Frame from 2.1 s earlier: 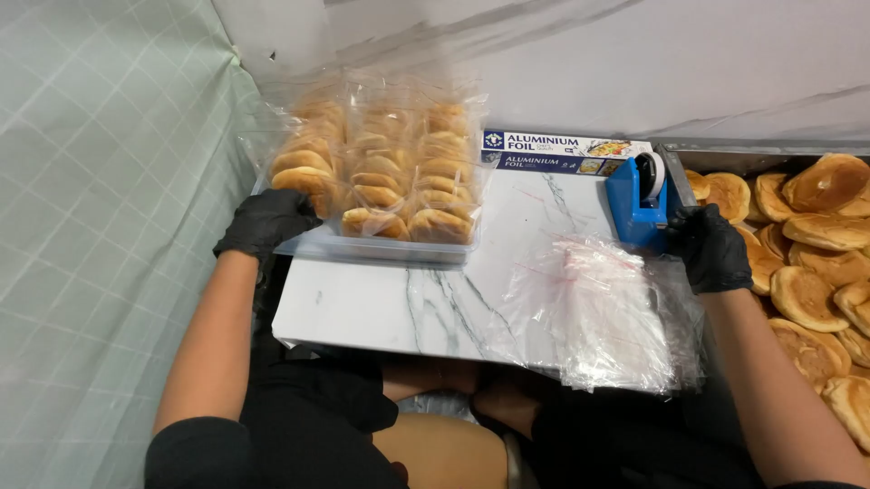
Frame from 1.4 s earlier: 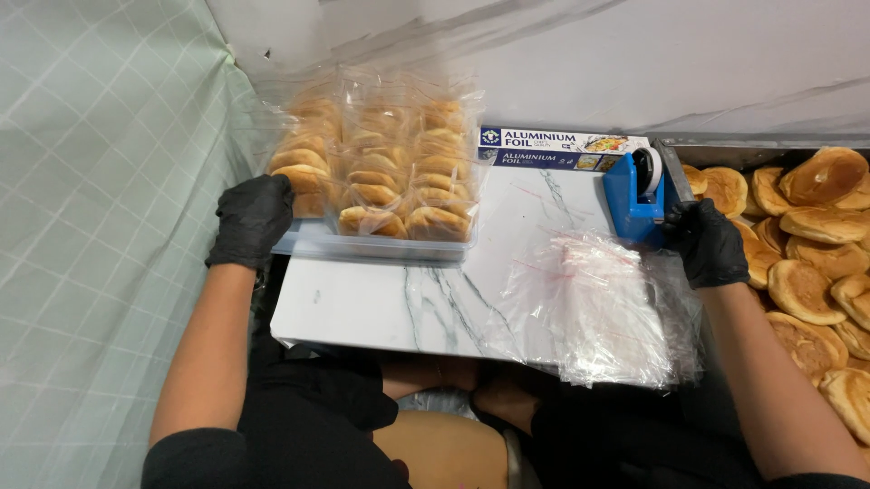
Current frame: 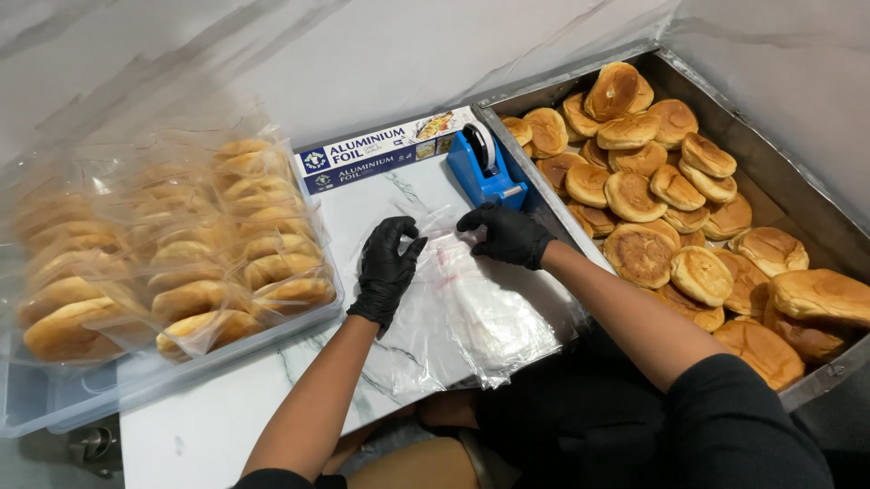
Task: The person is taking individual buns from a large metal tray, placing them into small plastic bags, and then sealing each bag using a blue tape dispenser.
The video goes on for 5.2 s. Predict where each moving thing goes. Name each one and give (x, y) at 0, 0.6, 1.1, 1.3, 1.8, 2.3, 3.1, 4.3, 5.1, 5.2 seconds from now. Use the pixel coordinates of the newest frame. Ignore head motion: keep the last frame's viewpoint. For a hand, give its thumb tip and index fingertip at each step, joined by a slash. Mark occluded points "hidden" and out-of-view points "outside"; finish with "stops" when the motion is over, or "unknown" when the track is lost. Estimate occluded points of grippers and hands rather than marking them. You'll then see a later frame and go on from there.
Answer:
large golden bun: (824, 293) (824, 293) (824, 293) (824, 293) (824, 293) (824, 293) (824, 293) (824, 293) (818, 194) (788, 194)
clear plastic bag: (438, 292) (452, 276) (460, 283) (462, 285) (471, 287) (460, 284) (453, 272) (465, 310) stops
left hand: (426, 239)/(416, 232) (425, 232)/(406, 227) (425, 233)/(405, 203) (431, 238)/(423, 228) (443, 251)/(428, 254) (422, 238)/(414, 256) (428, 236)/(406, 198) (431, 260)/(428, 272) stops
right hand: (473, 251)/(461, 225) (471, 202)/(474, 191) (475, 220)/(473, 201) (473, 210)/(474, 205) (484, 211)/(487, 212) (489, 204)/(492, 187) (473, 229)/(474, 234) (651, 146)/(644, 138) (819, 205)/(852, 177) (794, 200)/(829, 168)

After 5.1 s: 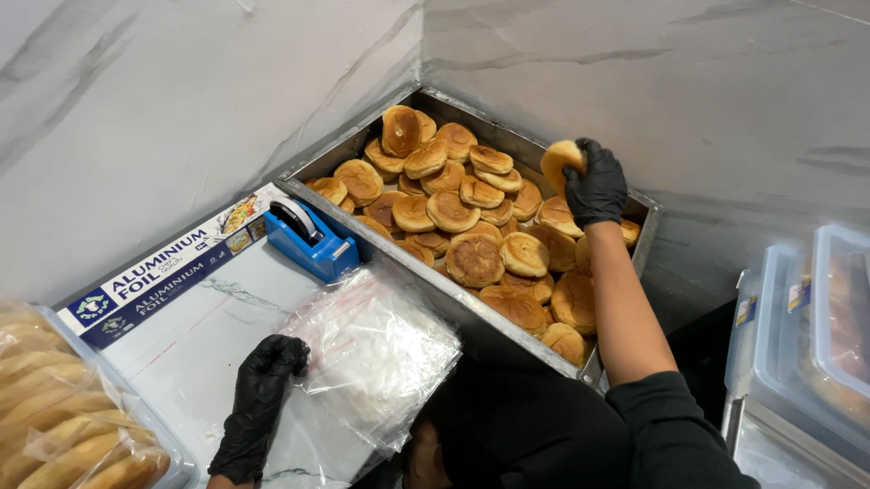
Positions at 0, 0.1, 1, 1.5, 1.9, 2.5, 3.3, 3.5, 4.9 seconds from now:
large golden bun: (561, 164) (546, 171) (532, 201) (492, 218) (454, 169) (269, 311) (321, 378) (319, 386) (278, 344)
clear plastic bag: (351, 374) (350, 374) (350, 372) (355, 370) (336, 365) (334, 379) (333, 388) (328, 389) (303, 322)
left hand: (296, 348)/(300, 349) (297, 348)/(300, 354) (295, 347)/(296, 343) (295, 349)/(300, 345) (275, 345)/(275, 330) (272, 348)/(280, 345) (278, 342)/(279, 349) (269, 334)/(276, 343) (292, 343)/(274, 322)
right hand: (571, 170)/(579, 144) (556, 171)/(564, 142) (537, 192)/(543, 170) (489, 223)/(485, 187) (466, 158)/(475, 133) (298, 301)/(263, 260) (337, 385)/(291, 346) (327, 381)/(288, 342) (327, 294)/(340, 290)

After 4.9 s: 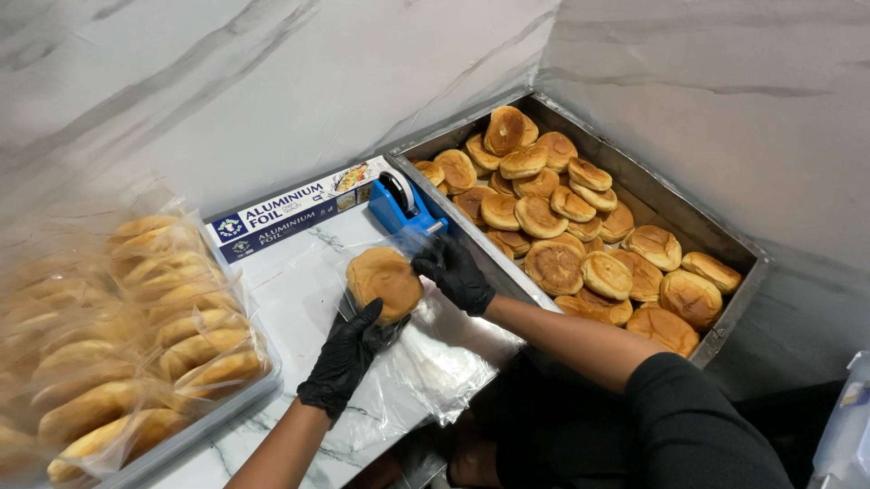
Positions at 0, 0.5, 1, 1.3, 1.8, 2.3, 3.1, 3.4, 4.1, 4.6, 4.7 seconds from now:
large golden bun: (383, 284) (382, 298) (368, 294) (368, 295) (366, 294) (366, 295) (366, 294) (369, 296) (389, 302) stops
clear plastic bag: (393, 277) (393, 291) (380, 286) (380, 288) (377, 286) (377, 288) (380, 287) (381, 289) (400, 286) stops
left hand: (386, 290)/(371, 270) (384, 300)/(376, 282) (374, 295)/(371, 279) (375, 295)/(374, 279) (370, 298)/(366, 283) (373, 295)/(370, 282) (373, 296)/(368, 282) (377, 308)/(367, 284) (383, 304)/(383, 281) (391, 307)/(376, 273) (389, 307)/(373, 271)
right hand: (415, 259)/(427, 258) (409, 274)/(422, 273) (544, 191)/(514, 153) (558, 193)/(521, 146) (604, 179)/(524, 149) (594, 174)/(530, 151) (554, 214)/(523, 156) (498, 222)/(486, 179) (412, 288)/(418, 279) (421, 269)/(410, 278) (443, 252)/(425, 268)

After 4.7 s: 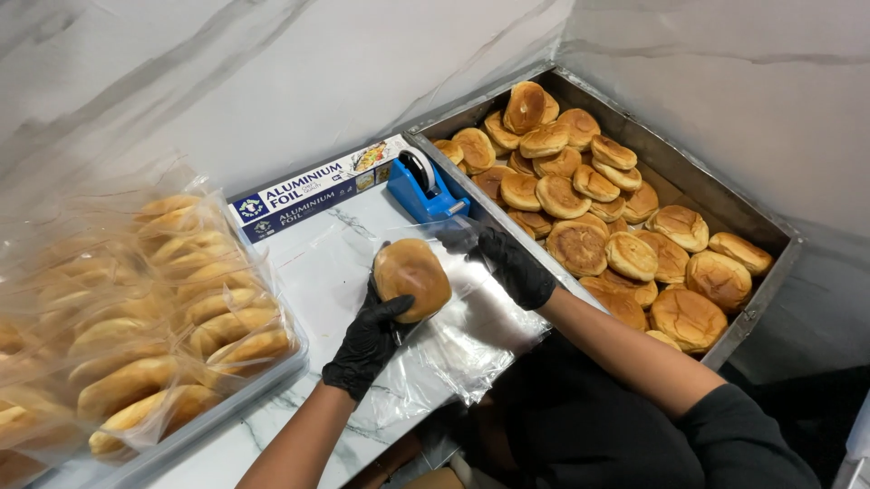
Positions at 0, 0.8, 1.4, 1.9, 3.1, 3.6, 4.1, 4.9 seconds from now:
large golden bun: (411, 280) (412, 280) (405, 275) (402, 268) (453, 285) (444, 279) (452, 284) (455, 281)
clear plastic bag: (421, 269) (422, 270) (415, 260) (416, 250) (443, 266) (438, 260) (443, 265) (446, 262)
left hand: (412, 288)/(394, 252) (426, 284)/(413, 260) (403, 268)/(399, 255) (399, 265)/(395, 246) (449, 294)/(444, 267) (445, 283)/(436, 259) (442, 307)/(431, 272) (453, 327)/(439, 277)
right hand: (466, 232)/(448, 249) (453, 261)/(427, 247) (459, 265)/(460, 261) (438, 265)/(429, 248) (468, 224)/(463, 230) (461, 232)/(462, 228) (464, 229)/(461, 234) (468, 224)/(466, 228)

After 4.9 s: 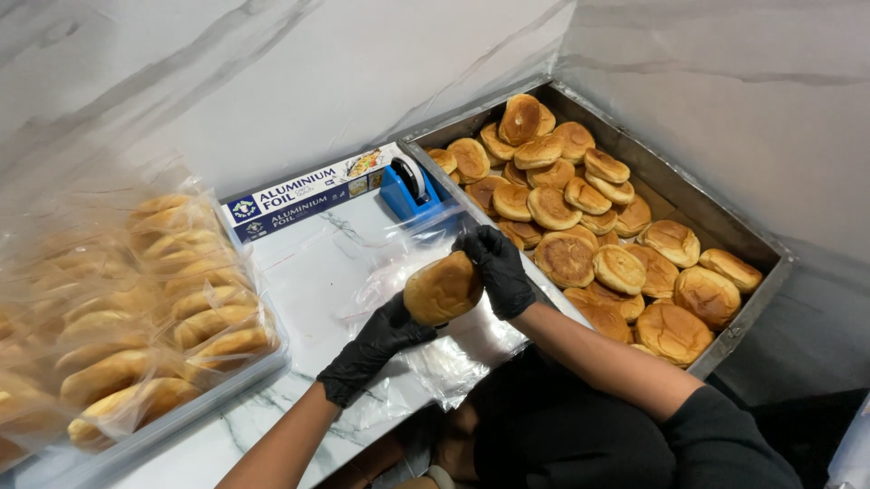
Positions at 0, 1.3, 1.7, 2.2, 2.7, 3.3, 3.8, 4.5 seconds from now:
large golden bun: (443, 288) (386, 349) outside outside (19, 471) stops
clear plastic bag: (435, 269) (376, 338) outside outside (19, 462) stops
round golden bun: (553, 209) (553, 209) (553, 209) (553, 209) (553, 209) (553, 209) (567, 203) (569, 237)
left hand: (439, 334)/(428, 284) (383, 361)/(371, 323) outside/(6, 483) outside outside/(1, 407) (469, 366)/(475, 316) (457, 357)/(465, 319) (387, 296)/(421, 281)
right hand: (457, 233)/(455, 236) (447, 246)/(443, 247) (461, 250)/(456, 247) (468, 238)/(462, 240) (543, 170)/(544, 172) (531, 234)/(548, 190) (581, 200)/(584, 186) (561, 219)/(567, 210)

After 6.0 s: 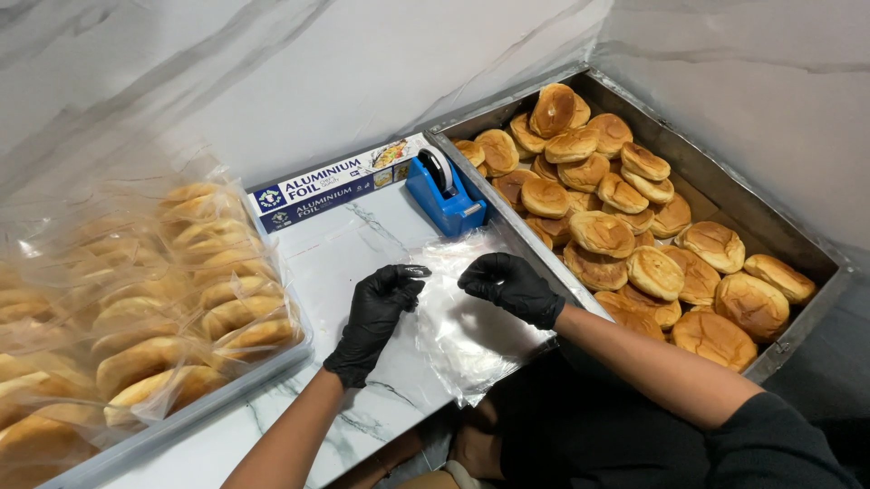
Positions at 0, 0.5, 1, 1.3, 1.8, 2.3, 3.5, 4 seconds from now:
round golden bun: (601, 232) (601, 232) (601, 232) (601, 232) (583, 222) (570, 214) (628, 124) (530, 113)
clear plastic bag: (459, 312) (466, 317) (476, 320) (470, 319) (467, 322) (468, 317) stops
left hand: (426, 283)/(424, 271) (426, 296)/(429, 277) (436, 312)/(438, 301) (410, 284)/(425, 296) (418, 295)/(422, 296) (414, 291)/(417, 291) (423, 308)/(421, 323) (418, 293)/(420, 295)
right hand: (459, 286)/(462, 270) (470, 273)/(469, 266) (489, 260)/(481, 268) (480, 274)/(473, 273) (535, 209)/(531, 196) (567, 226)/(589, 196) (627, 119)/(648, 123) (536, 112)/(541, 88)

